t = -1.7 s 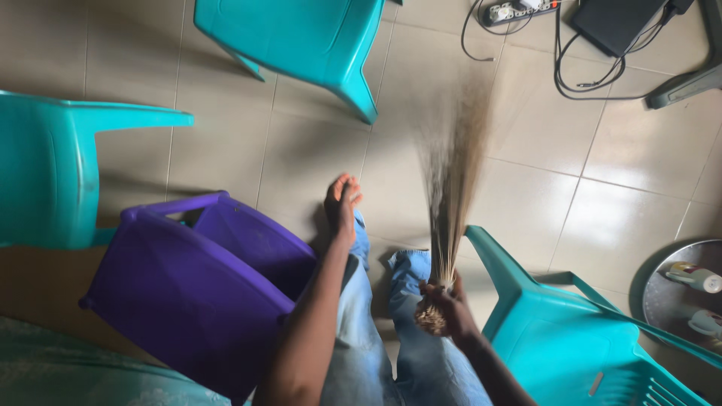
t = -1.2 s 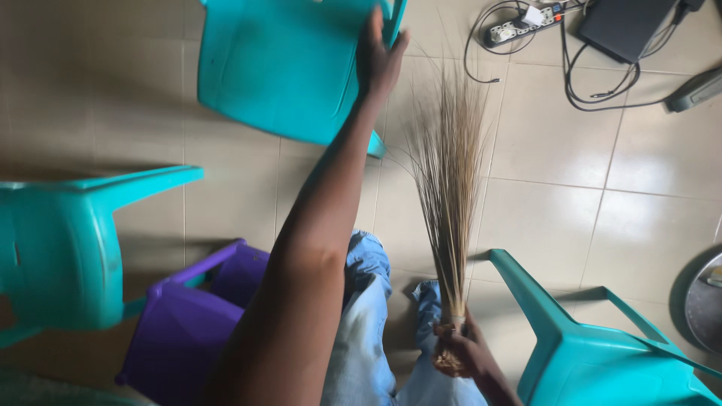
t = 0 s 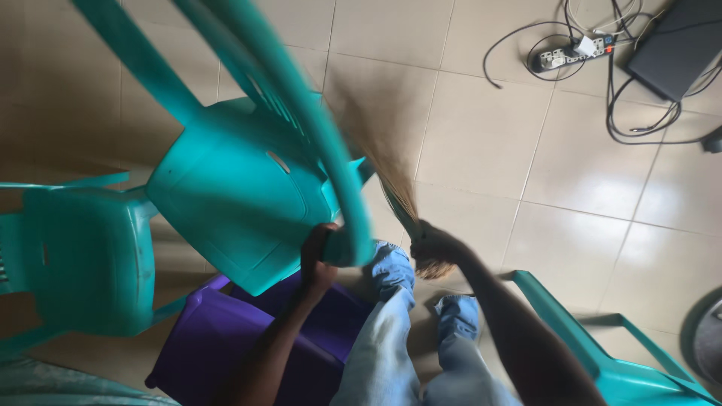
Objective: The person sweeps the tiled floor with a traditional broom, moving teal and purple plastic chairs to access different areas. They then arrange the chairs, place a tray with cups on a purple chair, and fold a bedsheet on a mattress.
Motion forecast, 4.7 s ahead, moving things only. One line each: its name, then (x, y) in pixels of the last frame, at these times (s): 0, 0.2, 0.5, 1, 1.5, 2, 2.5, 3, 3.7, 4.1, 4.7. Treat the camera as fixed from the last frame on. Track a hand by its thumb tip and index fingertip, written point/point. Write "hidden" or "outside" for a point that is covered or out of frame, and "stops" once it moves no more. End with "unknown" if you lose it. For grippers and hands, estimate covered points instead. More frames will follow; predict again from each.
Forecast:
straw hand broom: (393, 186) (426, 165) (408, 153) (507, 85) (492, 83) (425, 74) (427, 78) (460, 19) outside outside outside
teal plastic armchair: (259, 180) (256, 174) (252, 174) (247, 152) (257, 134) (257, 134) (257, 134) (228, 129) (211, 140) (162, 118) (223, 158)
left hand: (332, 237)/(335, 238) (340, 258)/(340, 249) (341, 261)/(341, 247) (362, 274)/(325, 269) (473, 210)/(443, 202) (491, 124)/(471, 117) outside (313, 104)/(245, 114) (145, 66)/(175, 76) outside outside/(250, 35)
right hand: (411, 250)/(409, 229) (442, 246)/(446, 216) (417, 208)/(419, 189) (459, 174)/(470, 154) (534, 179)/(550, 139) (465, 121)/(457, 85) (450, 135)/(450, 102) (481, 138)/(478, 122) (363, 33)/(353, 14) (302, 14)/(300, 14) outside

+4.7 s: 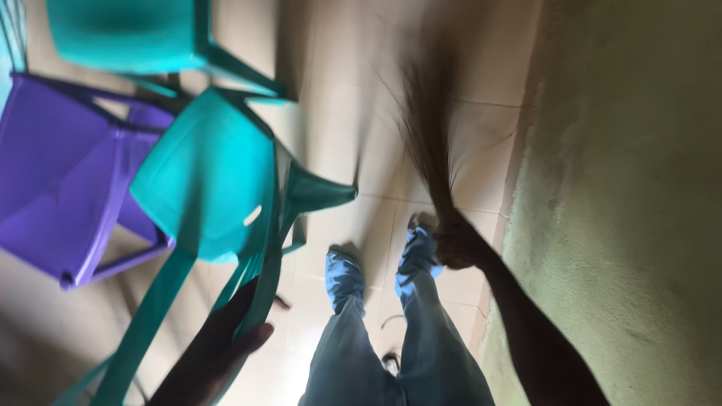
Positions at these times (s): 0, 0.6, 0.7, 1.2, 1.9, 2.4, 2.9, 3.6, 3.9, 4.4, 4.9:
straw hand broom: (432, 158) (418, 214) (417, 200) (357, 238) (253, 381) (268, 225) (262, 340) (284, 263) (351, 247) (368, 198) (394, 99)
teal plastic armchair: (226, 203) (225, 242) (227, 265) (239, 397) outside stops
left hand: (274, 329)/(276, 284) (273, 362)/(273, 327) outside/(260, 350) outside outside (298, 385)/(298, 370) (308, 346)/(311, 338) (326, 327)/(325, 320) (333, 313)/(329, 304) (352, 290)/(349, 285) (347, 266)/(344, 262)
right hand: (437, 232)/(436, 222) (436, 276)/(436, 278) (439, 283)/(439, 276) (398, 344)/(400, 328) outside/(300, 405) (294, 257)/(301, 256) (321, 401)/(306, 355) (346, 334)/(337, 286) (419, 273)/(416, 254) (429, 280)/(426, 234) (413, 182)/(423, 156)

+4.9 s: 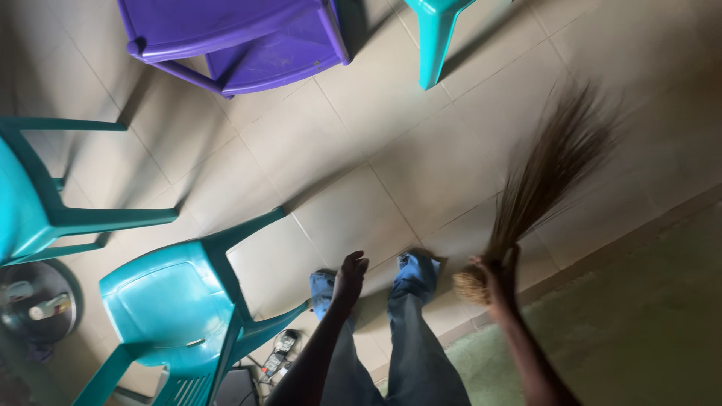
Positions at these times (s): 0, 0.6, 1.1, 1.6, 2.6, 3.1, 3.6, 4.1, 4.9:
straw hand broom: (528, 197) (340, 186) (352, 163) (321, 133) (302, 127) (286, 129) (290, 125) (262, 26) (149, 2)
purple plastic stool table: (231, 32) (231, 32) (231, 32) (240, 17) (135, 145) (123, 152) stops
left hand: (365, 262)/(361, 254) (340, 262)/(337, 254) (267, 166)/(272, 162) (215, 63)/(224, 64) (135, 217)/(141, 214) (139, 210)/(134, 220) (264, 168)/(265, 168) (272, 126)/(278, 128) (244, 94)/(252, 95)
right hand: (478, 262)/(499, 250) (382, 223)/(392, 210) (340, 236)/(362, 212) (304, 204)/(329, 188) (283, 213)/(309, 189) (309, 169)/(321, 161) (311, 151)/(320, 152) (267, 83)/(282, 72) (200, 35)/(209, 30)

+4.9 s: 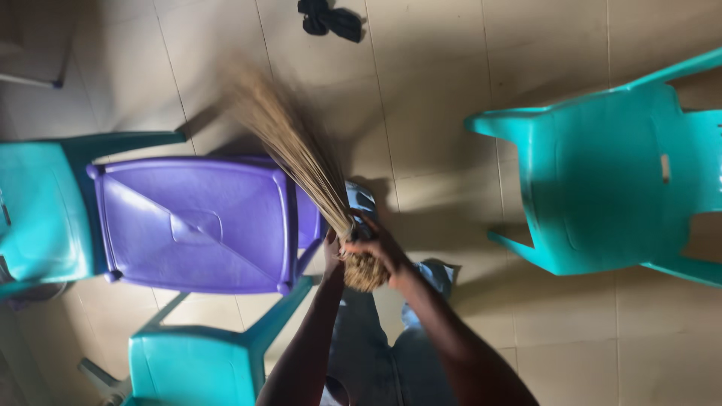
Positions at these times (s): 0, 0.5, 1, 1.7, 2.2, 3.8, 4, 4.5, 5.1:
straw hand broom: (310, 175) (397, 134) (425, 135) outside (501, 37) (521, 45) (579, 32) (497, 10) (506, 13)
black sock-like cloth: (329, 20) (329, 20) (329, 20) (329, 20) (329, 20) (563, 26) (679, 79) (705, 115) (705, 115)
left hand: (342, 224)/(345, 216) (312, 181)/(317, 178) (299, 169)/(300, 166) (336, 148)/(337, 147) (396, 114)/(393, 116) (336, 146)/(346, 150) (352, 133)/(362, 138) (385, 93)/(386, 102) (388, 10)/(391, 32)
right hand: (351, 247)/(353, 215) (384, 191)/(373, 186) (407, 167)/(407, 166) (461, 24)/(445, 27) (482, 106)/(484, 88) (476, 103)/(491, 101) (509, 85)/(532, 86) (506, 57)/(506, 62) (474, 83)/(501, 79)

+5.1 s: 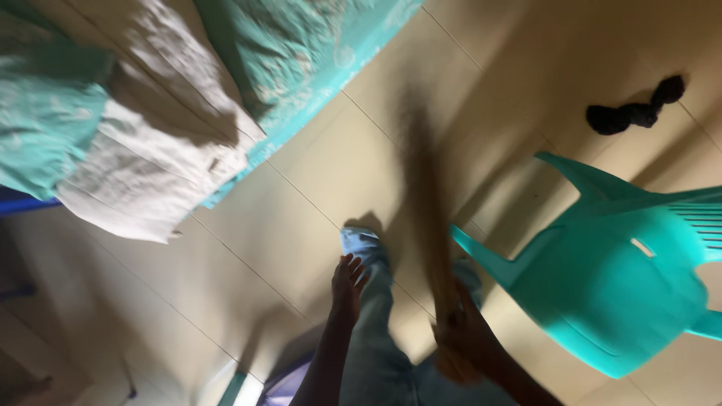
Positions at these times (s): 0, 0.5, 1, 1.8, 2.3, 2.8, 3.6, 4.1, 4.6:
straw hand broom: (432, 226) (505, 134) (409, 218) (509, 9) (688, 26) outside outside outside (673, 100)
black sock-like cloth: (635, 113) (635, 113) (635, 113) (635, 113) (635, 113) (635, 113) (635, 113) (635, 113) (656, 147)
left hand: (343, 262)/(352, 257) (293, 234)/(311, 230) (330, 192)/(346, 191) (439, 104)/(440, 117) (456, 58)/(457, 77) outside outside outside outside
right hand: (448, 318)/(463, 277) (469, 179)/(480, 167) (454, 253)/(461, 240) (488, 94)/(505, 77) (598, 40)/(606, 48) (604, 4)/(579, 15) (582, 55)/(579, 58) (644, 21)/(642, 30) (609, 93)/(600, 101)

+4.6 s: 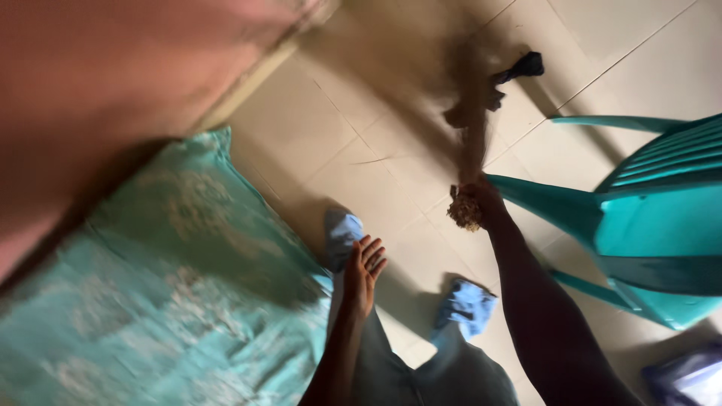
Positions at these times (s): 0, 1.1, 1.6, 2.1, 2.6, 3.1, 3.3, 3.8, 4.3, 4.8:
straw hand broom: (474, 124) (436, 78) (467, 168) (413, 148) (417, 30) (478, 20) outside outside (461, 30) (480, 69)
black sock-like cloth: (496, 88) (536, 85) stops
left hand: (354, 245)/(369, 237) (314, 195)/(328, 197) (356, 199)/(365, 198) (373, 160)/(382, 165) (317, 116)/(331, 131) (327, 99)/(343, 119) (318, 102)/(334, 122) (344, 55)/(363, 71) (351, 38)/(369, 54) (363, 72)/(375, 87)
right hand: (460, 186)/(459, 179) (447, 141)/(413, 154) (473, 230)/(469, 223) (430, 220)/(430, 212) (374, 131)/(399, 121) (446, 70)/(450, 73) (449, 6)/(471, 20) outside (423, 82)/(451, 65) (377, 146)/(412, 147)

